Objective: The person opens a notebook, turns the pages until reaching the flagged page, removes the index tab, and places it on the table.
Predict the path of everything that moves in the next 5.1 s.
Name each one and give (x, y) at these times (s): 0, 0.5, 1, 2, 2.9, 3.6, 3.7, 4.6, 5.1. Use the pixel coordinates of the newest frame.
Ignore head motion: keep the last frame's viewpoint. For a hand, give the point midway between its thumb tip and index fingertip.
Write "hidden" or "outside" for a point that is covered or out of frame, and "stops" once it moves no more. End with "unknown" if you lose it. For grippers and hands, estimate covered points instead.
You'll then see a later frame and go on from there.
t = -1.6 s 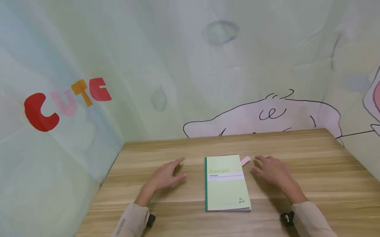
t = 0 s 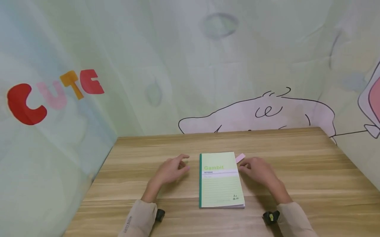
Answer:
green-covered notebook: (221, 180) (221, 180) (221, 179) (221, 178) (221, 177) (221, 177) (220, 177) (217, 178) (213, 177)
left hand: (183, 161) (189, 162) (193, 162) (196, 164) (210, 161) (213, 163) (212, 162) (195, 162) (190, 162)
right hand: (231, 167) (230, 167) (229, 168) (228, 166) (219, 157) (216, 162) (216, 162) (223, 159) (225, 161)

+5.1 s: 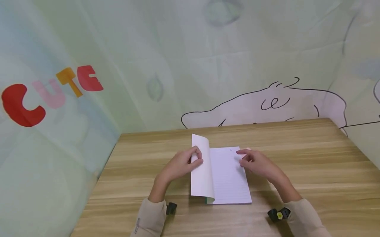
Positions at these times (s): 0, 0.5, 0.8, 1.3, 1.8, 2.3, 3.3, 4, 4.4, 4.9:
green-covered notebook: (218, 174) (213, 173) (208, 174) (207, 176) stops
left hand: (194, 160) (190, 156) (183, 156) (179, 164) (179, 168) (177, 168) (181, 168) (194, 173) unknown
right hand: (230, 157) (229, 160) (229, 163) (230, 165) (231, 166) (231, 165) (231, 167) (229, 168) (228, 168) (229, 155)

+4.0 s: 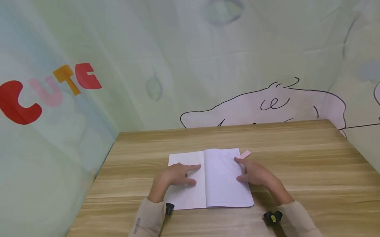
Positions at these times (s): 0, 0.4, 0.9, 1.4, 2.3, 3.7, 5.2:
right hand: (227, 168) (226, 168) (227, 156) (228, 145) (221, 145) (217, 155) (231, 164)

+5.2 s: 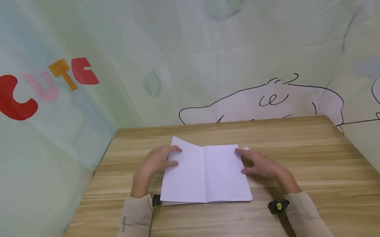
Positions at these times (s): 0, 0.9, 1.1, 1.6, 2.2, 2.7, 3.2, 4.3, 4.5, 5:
left hand: (173, 157) (176, 160) (175, 161) (173, 163) (174, 166) (174, 175) (177, 180) (175, 173) (172, 168) (175, 157)
right hand: (230, 160) (228, 160) (229, 161) (228, 162) (226, 159) (228, 155) (226, 157) (224, 148) (225, 146) (220, 151)

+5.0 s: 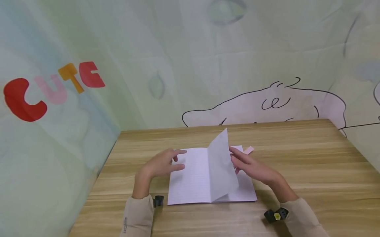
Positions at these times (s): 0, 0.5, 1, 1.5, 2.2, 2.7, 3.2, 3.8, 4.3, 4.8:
left hand: (178, 159) (181, 151) (186, 146) (182, 156) (177, 159) (177, 163) (176, 164) (173, 174) stops
right hand: (222, 153) (208, 161) (200, 175) (204, 182) (216, 173) (220, 170) (227, 165) (230, 166) (229, 171) (230, 170)

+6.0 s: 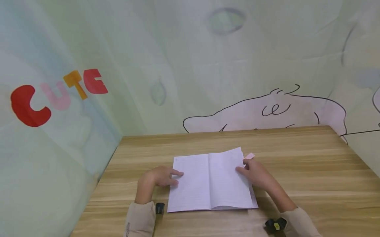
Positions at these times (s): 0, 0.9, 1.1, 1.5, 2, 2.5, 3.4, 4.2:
left hand: (173, 178) (172, 178) (172, 178) (172, 178) (178, 165) (188, 157) (192, 161) (181, 179)
right hand: (231, 167) (231, 169) (227, 171) (213, 171) (211, 177) (204, 183) (202, 188) (215, 177)

